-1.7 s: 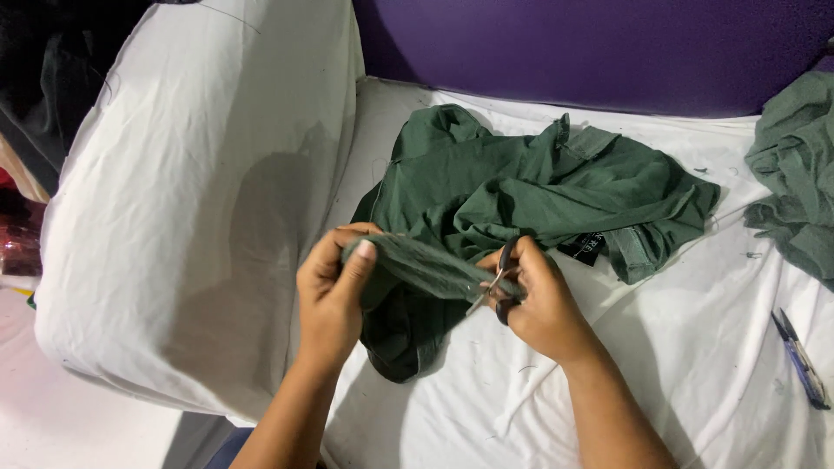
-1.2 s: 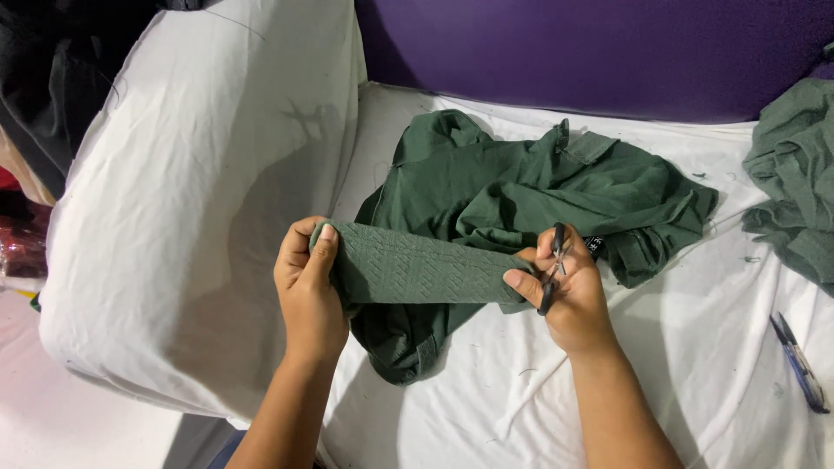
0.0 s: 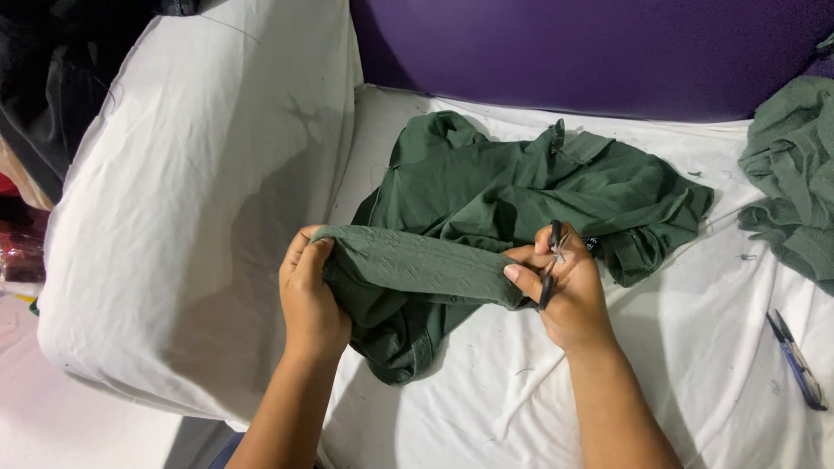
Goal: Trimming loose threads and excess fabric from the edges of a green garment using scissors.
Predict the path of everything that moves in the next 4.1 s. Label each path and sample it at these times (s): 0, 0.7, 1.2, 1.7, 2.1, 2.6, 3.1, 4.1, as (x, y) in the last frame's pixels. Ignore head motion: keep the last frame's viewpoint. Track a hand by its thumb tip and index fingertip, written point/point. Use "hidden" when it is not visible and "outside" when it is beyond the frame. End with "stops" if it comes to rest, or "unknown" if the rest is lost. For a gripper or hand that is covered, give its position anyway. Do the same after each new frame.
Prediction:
black-handled scissors: (553, 263) (568, 254) (629, 230) (627, 233) (592, 247) (596, 258) (621, 253) (506, 306)
left hand: (329, 241)/(337, 244) (316, 234)/(322, 227) (400, 270)/(376, 226) (371, 242)/(353, 212) (509, 321)/(494, 282) (480, 305)/(490, 309) (445, 291)/(416, 302) (434, 284)/(409, 278)
right hand: (508, 265)/(539, 251) (515, 262)/(552, 241) (577, 228)/(607, 229) (570, 229)/(600, 233) (542, 252)/(564, 249) (543, 273)/(559, 246) (572, 246)/(611, 248) (468, 298)/(502, 297)

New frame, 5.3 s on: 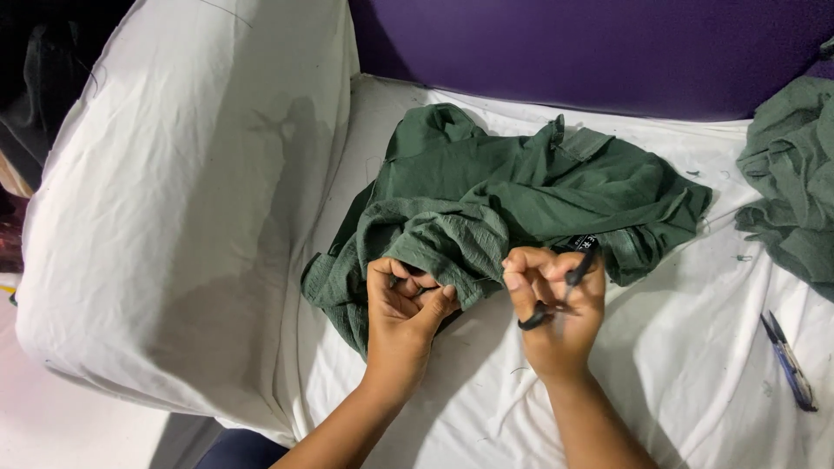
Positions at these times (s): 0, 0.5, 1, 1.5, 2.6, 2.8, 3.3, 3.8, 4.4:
black-handled scissors: (560, 293) (582, 310) (590, 295) (587, 293) (514, 305) (532, 292) (492, 290) (470, 278) (460, 278)
left hand: (445, 290)/(406, 280) (449, 298)/(452, 261) (432, 281)/(435, 277) (470, 301)/(466, 282) (440, 276)/(439, 285) (425, 271)/(426, 282) (407, 259)/(404, 276) (393, 255)/(403, 268) (398, 264)/(408, 276)
right hand: (516, 277)/(554, 280) (529, 279)/(566, 279) (527, 277)/(565, 274) (522, 275)/(556, 274) (466, 309)/(500, 290) (486, 294)/(519, 243) (469, 324)/(484, 262) (482, 305)/(503, 278) (473, 303)/(497, 282)

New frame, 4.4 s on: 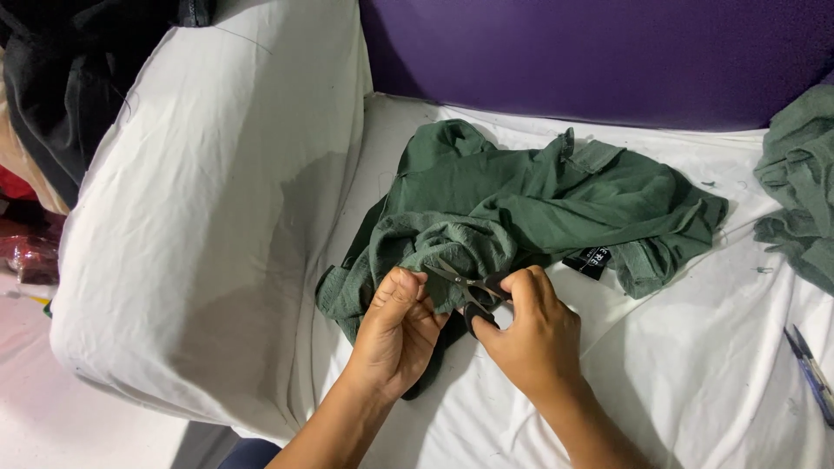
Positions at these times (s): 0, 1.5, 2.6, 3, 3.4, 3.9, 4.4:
black-handled scissors: (470, 288) (494, 276) (537, 283) (522, 304) (576, 296) (584, 295) (585, 297)
left hand: (408, 274)/(418, 286) (439, 297)/(435, 307) (438, 276)/(446, 267) (440, 289)/(460, 289) (438, 293)/(428, 321) (428, 307)/(434, 288) (422, 302)/(421, 277)
right hand: (483, 314)/(507, 292) (476, 300)/(508, 279) (502, 300)/(530, 272) (476, 321)/(512, 281) (523, 300)/(559, 275) stops

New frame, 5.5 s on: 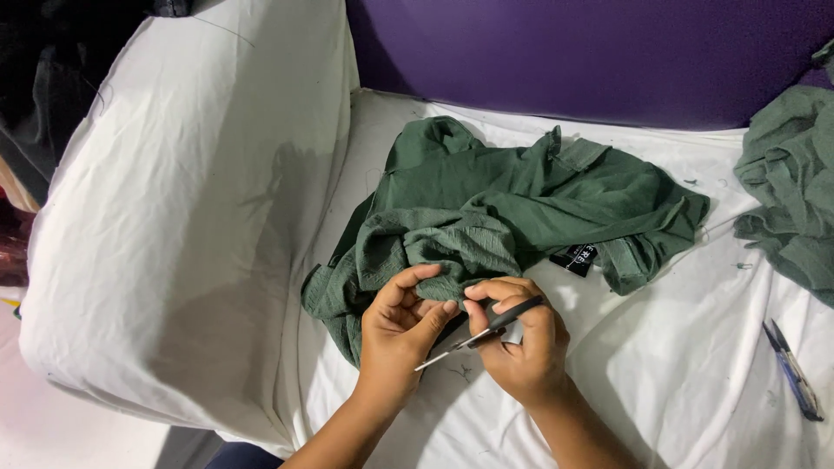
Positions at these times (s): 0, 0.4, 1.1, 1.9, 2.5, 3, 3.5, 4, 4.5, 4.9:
black-handled scissors: (487, 331) (497, 327) (548, 315) (509, 309) (491, 327) (516, 340) (505, 333) (511, 341) (510, 342) (508, 332)
left hand: (453, 305)/(439, 271) (461, 314)/(448, 285) (447, 302)/(435, 273) (450, 305)/(440, 281) (415, 288)/(410, 263) (420, 289)/(403, 269) (426, 288)/(407, 265) (425, 284)/(408, 265) (444, 296)/(413, 256) (444, 294)/(418, 267)
right hand: (470, 306)/(501, 313) (484, 308)/(513, 312) (506, 306)/(536, 298) (476, 311)/(509, 298) (468, 303)/(507, 306) (496, 302)/(533, 319) (482, 303)/(512, 317) (495, 309)/(525, 321) (489, 313)/(521, 324) (471, 312)/(508, 320)

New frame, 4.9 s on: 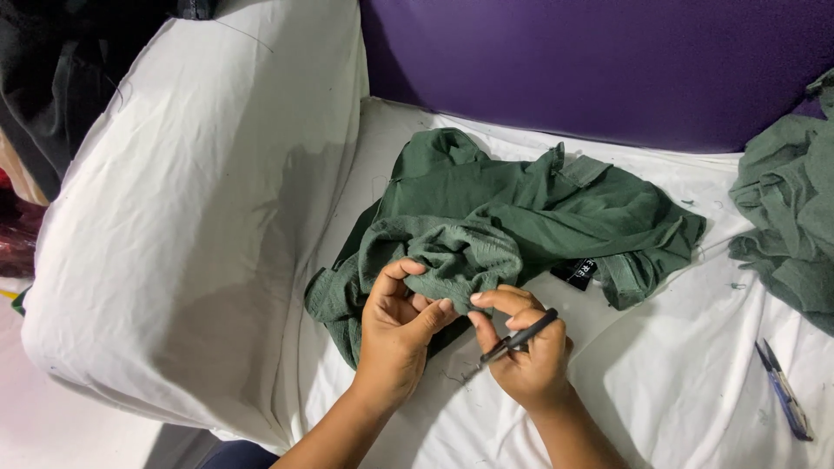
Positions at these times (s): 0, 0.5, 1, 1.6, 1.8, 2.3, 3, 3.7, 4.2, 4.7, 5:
black-handled scissors: (511, 341) (559, 318) (503, 348) (477, 354) (503, 346) (494, 353) (496, 355) (548, 316) (572, 281) (570, 283) (571, 300)
left hand: (447, 302)/(423, 274) (439, 299)/(419, 272) (441, 300)/(419, 272) (454, 308)/(430, 282) (442, 301)/(420, 277) (443, 302)/(421, 276) (451, 308)/(428, 282) (439, 300)/(434, 274) (739, 290)/(727, 294) unknown
right hand: (475, 320)/(512, 329) (518, 297)/(558, 299) (473, 322)/(510, 330) (481, 318)/(498, 337) (499, 315)/(521, 331) (472, 321)/(503, 333) (491, 322)/(513, 335) (507, 299)/(547, 298) (529, 269)/(563, 265) (523, 276)/(552, 271) (529, 293)/(554, 280)

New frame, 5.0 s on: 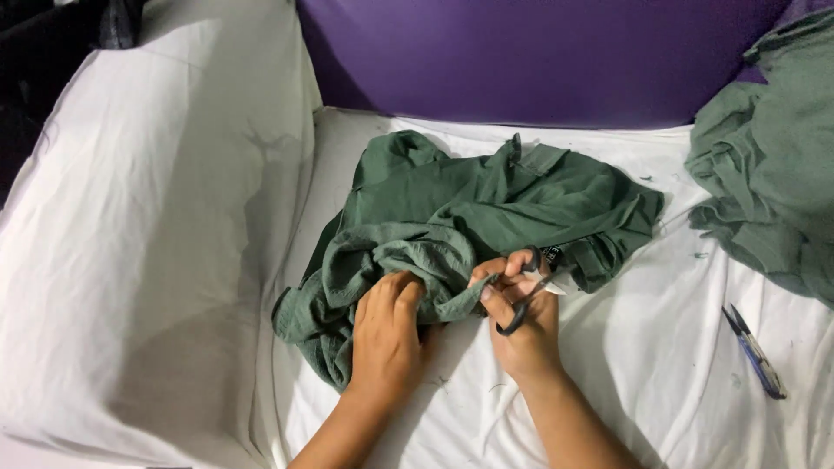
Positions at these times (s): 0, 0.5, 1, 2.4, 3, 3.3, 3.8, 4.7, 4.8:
black-handled scissors: (530, 292) (590, 297) (594, 273) (533, 292) (502, 298) (484, 312) (494, 293) (465, 278) (463, 267)
left hand: (438, 319)/(417, 289) (340, 322)/(348, 316) (381, 299)/(381, 296) (386, 299)/(384, 265) (394, 292)/(398, 298) (378, 286)/(381, 292) (396, 295)/(405, 267) (423, 250)/(429, 236) (436, 242)/(441, 230)
right hand: (489, 289)/(513, 273) (542, 270)/(584, 273) (541, 260)/(573, 262) (483, 291)/(512, 276) (455, 307)/(482, 286) (442, 324)/(470, 295) (454, 302)/(481, 284) (440, 312)/(465, 246) (443, 298)/(462, 264)

